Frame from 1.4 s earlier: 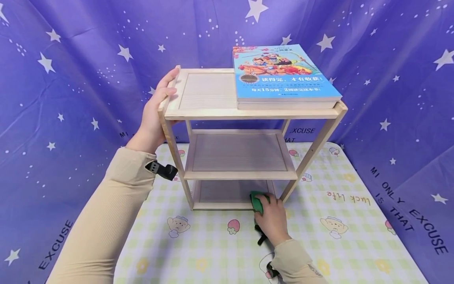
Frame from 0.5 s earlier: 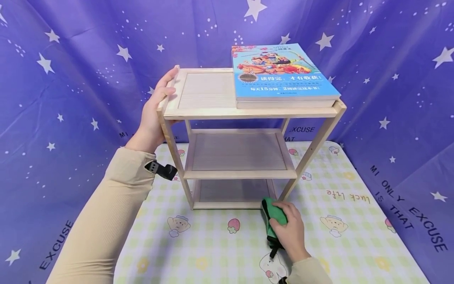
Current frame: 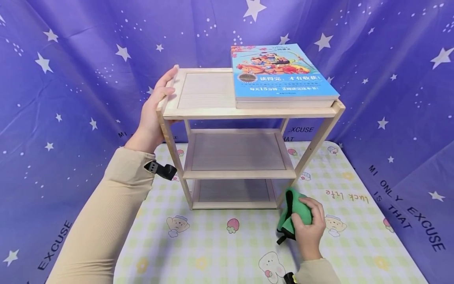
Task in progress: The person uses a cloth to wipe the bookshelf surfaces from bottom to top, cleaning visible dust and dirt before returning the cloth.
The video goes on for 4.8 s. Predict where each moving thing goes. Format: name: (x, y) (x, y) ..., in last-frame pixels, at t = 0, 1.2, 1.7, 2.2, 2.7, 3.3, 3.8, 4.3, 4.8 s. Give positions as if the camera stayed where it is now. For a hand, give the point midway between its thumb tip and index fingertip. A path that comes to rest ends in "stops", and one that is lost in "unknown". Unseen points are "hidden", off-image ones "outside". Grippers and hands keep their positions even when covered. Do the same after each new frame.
green cloth with black trim: (294, 214) (292, 191) (290, 190) (289, 188) (288, 189) (283, 198) (280, 202) stops
right hand: (305, 208) (307, 177) (299, 173) (298, 173) (298, 174) (293, 185) (292, 189) (293, 193) (296, 191)

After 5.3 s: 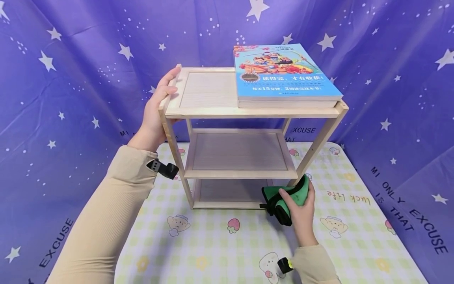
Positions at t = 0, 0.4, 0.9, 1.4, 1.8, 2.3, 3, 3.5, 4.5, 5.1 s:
green cloth with black trim: (287, 200) (286, 198) (288, 194) (287, 192) (287, 192) (285, 196) (279, 203) (278, 205) (286, 197) (292, 188)
right hand: (303, 184) (307, 187) (298, 183) (298, 183) (298, 183) (295, 188) (290, 196) (291, 197) (298, 184) (304, 173)

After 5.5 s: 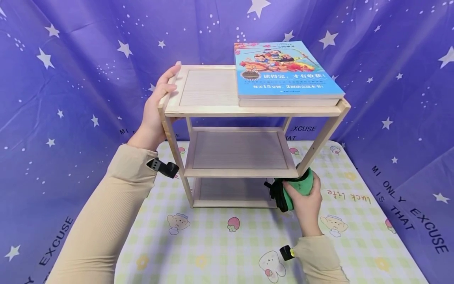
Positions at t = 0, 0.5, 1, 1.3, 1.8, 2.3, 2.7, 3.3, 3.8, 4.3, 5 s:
green cloth with black trim: (292, 188) (285, 197) (281, 204) (280, 207) (279, 215) (274, 218) (256, 218) (228, 209) (212, 203) (197, 201) (187, 197)
right hand: (303, 175) (297, 186) (293, 193) (292, 197) (291, 206) (285, 209) (265, 206) (234, 199) (222, 190) (205, 189) (191, 185)

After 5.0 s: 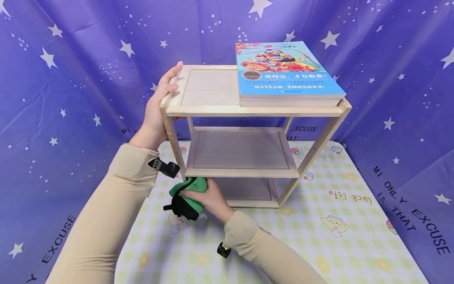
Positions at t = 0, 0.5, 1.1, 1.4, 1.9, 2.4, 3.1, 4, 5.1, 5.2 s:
green cloth with black trim: (188, 196) (187, 195) (188, 195) (188, 196) (190, 199) (192, 202) (193, 205) (195, 200) (195, 196) (196, 195)
right hand: (192, 185) (187, 182) (188, 186) (189, 188) (191, 187) (194, 189) (195, 194) (196, 186) (190, 182) (189, 182)

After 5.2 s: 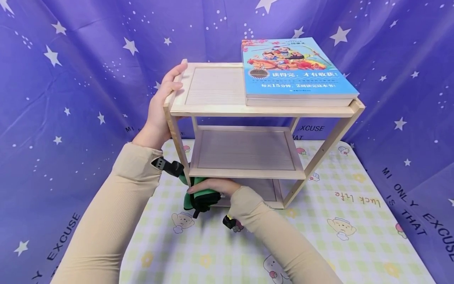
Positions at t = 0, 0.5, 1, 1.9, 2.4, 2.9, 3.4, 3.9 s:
green cloth with black trim: (199, 196) (196, 196) (194, 197) (192, 197) (193, 199) (195, 202) (197, 205) (197, 205)
right hand: (193, 182) (187, 178) (187, 174) (190, 177) (191, 179) (189, 190) (191, 198) (193, 196)

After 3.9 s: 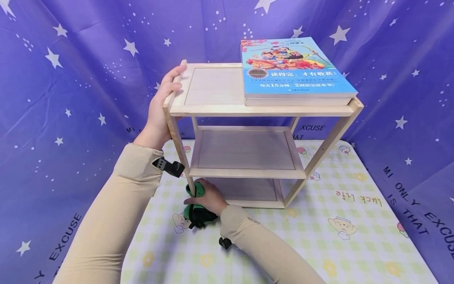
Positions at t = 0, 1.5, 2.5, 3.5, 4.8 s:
green cloth with black trim: (198, 205) (196, 198) (198, 204) (200, 209) (211, 207)
right hand: (194, 196) (192, 175) (193, 189) (203, 196) (212, 194)

